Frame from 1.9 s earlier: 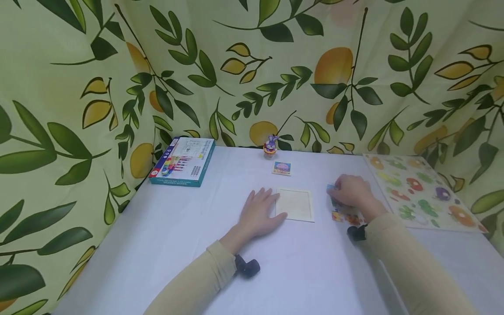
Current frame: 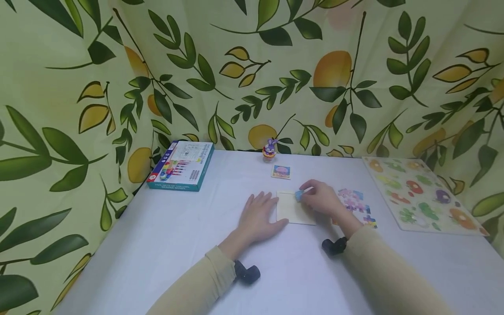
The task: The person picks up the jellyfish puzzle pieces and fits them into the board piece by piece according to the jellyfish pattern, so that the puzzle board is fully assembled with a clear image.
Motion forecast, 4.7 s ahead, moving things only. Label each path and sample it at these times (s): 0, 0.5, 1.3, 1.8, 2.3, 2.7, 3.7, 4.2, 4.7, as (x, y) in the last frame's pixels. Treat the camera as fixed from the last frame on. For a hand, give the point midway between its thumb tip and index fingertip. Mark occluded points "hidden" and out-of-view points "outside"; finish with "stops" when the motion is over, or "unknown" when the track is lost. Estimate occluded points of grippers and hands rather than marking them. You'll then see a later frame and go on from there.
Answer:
light blue corner puzzle piece: (299, 195) (287, 197) stops
pink and blue edge puzzle piece: (344, 193) (344, 193) (344, 193) (344, 193) (344, 194) (344, 194) (324, 191) (310, 186) (295, 194)
right hand: (304, 194) (293, 196) (290, 196) (291, 194) (331, 190) (348, 192) (331, 190) (314, 182) (302, 192)

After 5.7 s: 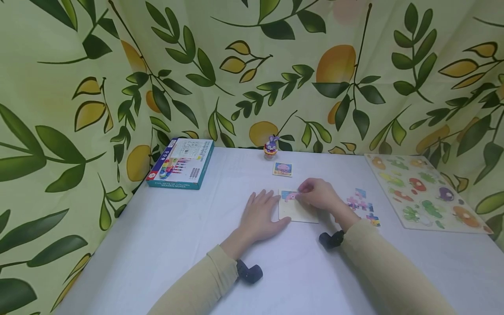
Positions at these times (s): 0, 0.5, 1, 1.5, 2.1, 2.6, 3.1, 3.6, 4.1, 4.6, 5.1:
blue corner puzzle piece with pink patch: (360, 193) (360, 193) (360, 193) (361, 192) (358, 188) (330, 183) (312, 192) (306, 193) stops
right hand: (301, 194) (318, 190) (351, 189) (368, 195) (366, 191) (334, 188) (316, 193) (310, 194) (311, 195) (324, 194) (342, 198)

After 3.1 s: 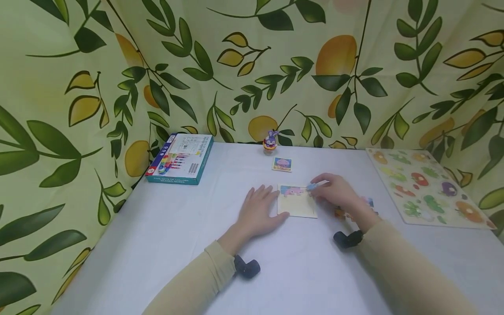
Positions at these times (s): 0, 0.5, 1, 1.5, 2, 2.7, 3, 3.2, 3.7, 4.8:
green and pink edge puzzle piece: (339, 199) (339, 199) (339, 199) (339, 199) (339, 199) (337, 199) (335, 194) (328, 190) (306, 196) (287, 198)
right hand: (315, 188) (310, 190) (311, 190) (323, 190) (342, 194) (346, 201) (343, 196) (335, 192) (313, 194) (292, 196)

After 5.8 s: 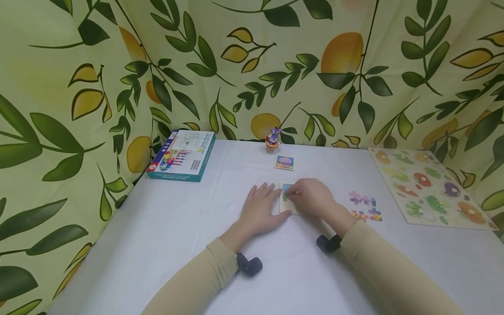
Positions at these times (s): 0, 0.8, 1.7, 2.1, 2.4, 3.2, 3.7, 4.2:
pink center puzzle piece: (355, 197) (355, 197) (356, 198) (357, 198) (356, 197) (354, 194) (341, 189) (324, 192)
right hand: (291, 196) (292, 198) (342, 198) (356, 197) (359, 200) (358, 198) (343, 194) (326, 194)

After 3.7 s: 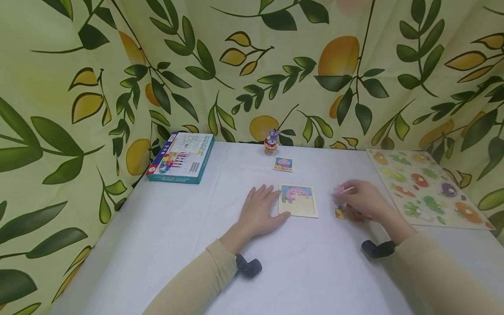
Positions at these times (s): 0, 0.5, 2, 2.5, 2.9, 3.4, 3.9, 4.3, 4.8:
pink center puzzle piece: (339, 190) (322, 193) (298, 197) stops
right hand: (341, 194) (324, 195) (304, 199) (304, 198) (301, 198) (299, 202) (303, 196) (314, 195) (345, 191)

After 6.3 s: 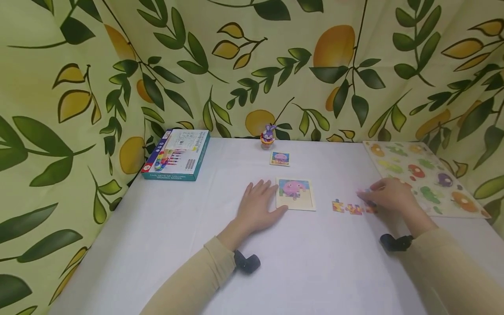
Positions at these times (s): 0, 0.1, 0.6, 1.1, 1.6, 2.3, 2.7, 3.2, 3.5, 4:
pink and teal edge puzzle piece: (364, 195) (363, 195) (358, 187) (344, 189) (324, 189) (308, 189) (306, 191) stops
right hand: (372, 195) (371, 194) (365, 190) (350, 185) (329, 185) (312, 188) (310, 190) (310, 191) (307, 193) (307, 200)

